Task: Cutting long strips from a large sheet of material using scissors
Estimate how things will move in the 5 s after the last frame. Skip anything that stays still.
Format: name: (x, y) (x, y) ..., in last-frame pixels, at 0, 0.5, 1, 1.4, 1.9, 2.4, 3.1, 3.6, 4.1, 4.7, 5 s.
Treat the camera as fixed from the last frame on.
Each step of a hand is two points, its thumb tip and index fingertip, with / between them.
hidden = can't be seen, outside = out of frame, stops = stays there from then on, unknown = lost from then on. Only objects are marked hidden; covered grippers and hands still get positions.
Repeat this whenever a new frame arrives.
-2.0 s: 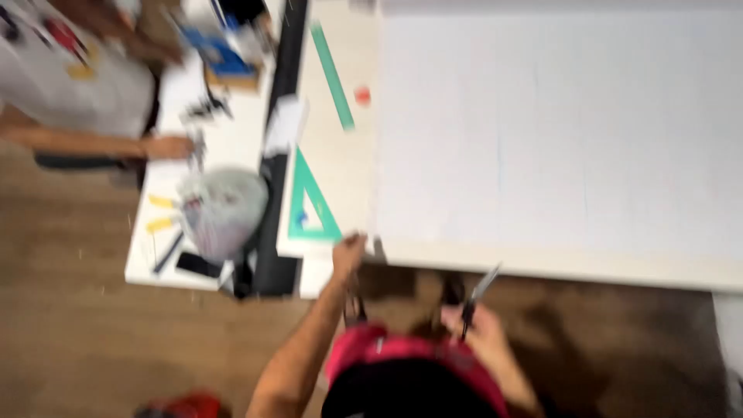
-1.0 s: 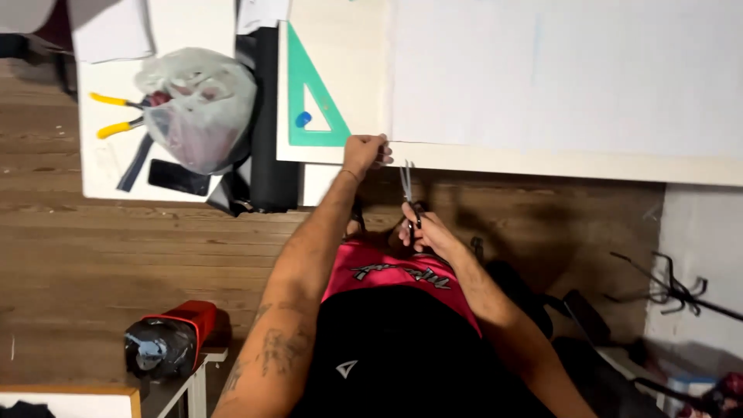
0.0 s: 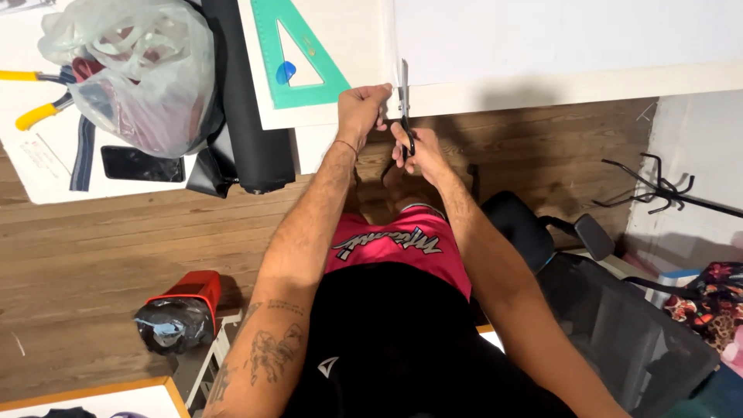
scissors with black handles: (405, 114) (404, 112) (402, 113) (403, 108) (404, 104) (404, 97) (402, 85) (402, 75) (401, 54) (402, 34) (402, 20)
narrow white strip: hidden hidden hidden hidden hidden hidden hidden hidden (384, 62) (384, 38) (382, 20)
large white sheet of material: (563, 37) (550, 44) (559, 36) (563, 37) (563, 38) (570, 28) (570, 24) (575, 18) (577, 16) outside outside
right hand: (390, 124)/(397, 145) (388, 123)/(397, 145) (386, 123)/(395, 146) (386, 115)/(394, 141) (387, 110)/(396, 137) (387, 105)/(399, 131) (385, 89)/(396, 118) (384, 77)/(396, 108) (384, 59)/(396, 94) (383, 35)/(396, 75) (382, 21)/(395, 62)

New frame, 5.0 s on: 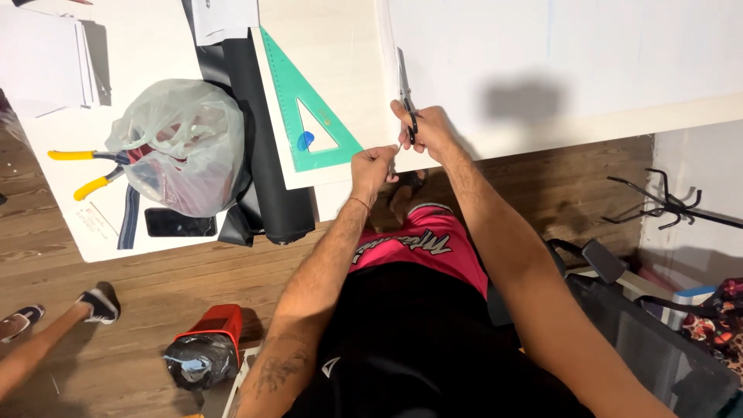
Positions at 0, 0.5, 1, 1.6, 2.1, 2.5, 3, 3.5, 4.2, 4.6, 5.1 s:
scissors with black handles: (406, 99) (407, 73) (407, 54) (404, 31) (403, 9) outside outside outside outside outside outside
narrow white strip: (389, 93) (391, 76) (395, 93) (395, 84) (394, 77) (393, 69) (390, 57) (390, 48) (386, 24) (386, 16) outside
large white sheet of material: (563, 63) (577, 29) (576, 18) (581, 5) outside outside outside outside outside outside outside
right hand: (390, 102)/(403, 131) (389, 77)/(402, 107) (390, 57)/(403, 89) (387, 34)/(400, 67) (385, 10)/(399, 47) outside/(397, 26) outside outside outside outside outside

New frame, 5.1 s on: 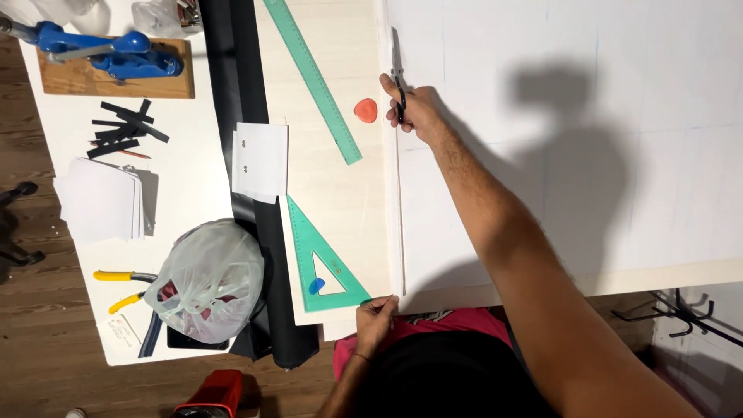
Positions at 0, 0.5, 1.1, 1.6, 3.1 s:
scissors with black handles: (398, 78) (397, 48) (392, 15) (391, 25) (558, 382)
narrow white strip: (394, 186) (392, 173) (388, 159) (388, 154) (412, 256)
large white sheet of material: (569, 139) (564, 128) (561, 118) (570, 116) (659, 300)
left hand: (397, 297)/(397, 309) (395, 296)/(397, 304) (395, 296)/(397, 308) (393, 299)/(395, 306) (384, 364)/(375, 350)
right hand: (378, 77)/(393, 104) (376, 46)/(390, 74) (371, 12)/(385, 44) (373, 14)/(381, 51) (547, 400)/(527, 382)

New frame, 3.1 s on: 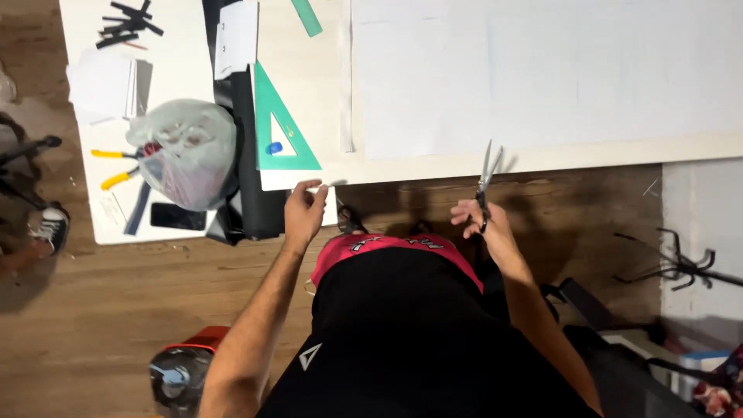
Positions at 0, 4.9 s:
large white sheet of material: (551, 72) (417, 0)
left hand: (327, 188)/(321, 183) (383, 148)/(366, 143)

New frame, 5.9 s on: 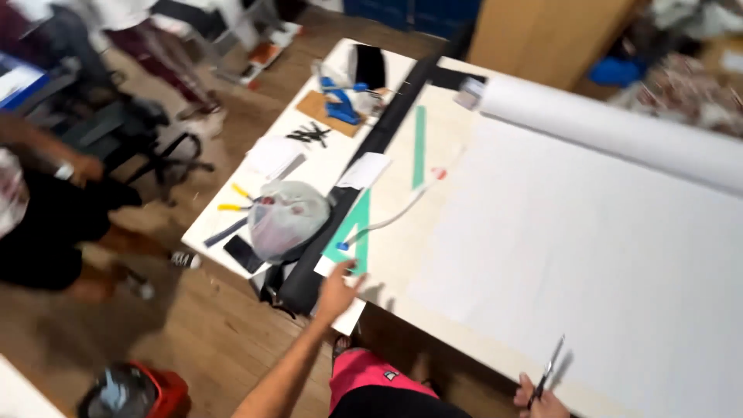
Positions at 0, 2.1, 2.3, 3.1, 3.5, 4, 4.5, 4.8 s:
scissors with black handles: (547, 374) (369, 360) (396, 342) (442, 362) (439, 339) (433, 335) (437, 329) (437, 329)
large white sheet of material: (592, 255) (592, 255) (592, 255) (607, 326) (576, 335) (556, 337) (546, 343) (543, 344)
right hand: (523, 375)/(519, 392) (346, 372)/(337, 386) (376, 334)/(378, 348) (432, 359)/(420, 387) (426, 338)/(421, 363) (422, 332)/(419, 356) stops

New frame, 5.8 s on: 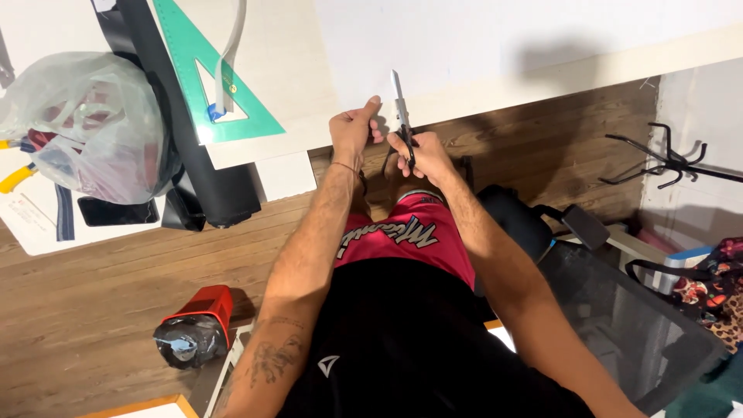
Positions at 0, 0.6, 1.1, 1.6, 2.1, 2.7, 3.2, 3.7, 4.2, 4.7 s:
scissors with black handles: (403, 121) (401, 119) (397, 107) (393, 86) (387, 53) (380, 3) outside outside outside outside
large white sheet of material: (522, 37) (524, 37) (522, 38) (521, 28) outside outside outside outside outside outside
left hand: (377, 98)/(374, 115) (390, 98)/(389, 112) (390, 101)/(390, 115) (389, 103)/(389, 116) (389, 101)/(391, 113) (391, 97)/(392, 111) (391, 97)/(392, 109) (390, 96)/(392, 109) (392, 81)/(391, 105) (390, 75)/(386, 103)
right hand: (386, 136)/(400, 156) (384, 132)/(398, 156) (379, 124)/(393, 144) (375, 97)/(391, 122) (369, 59)/(389, 93) (358, 6)/(381, 44) outside outside outside outside

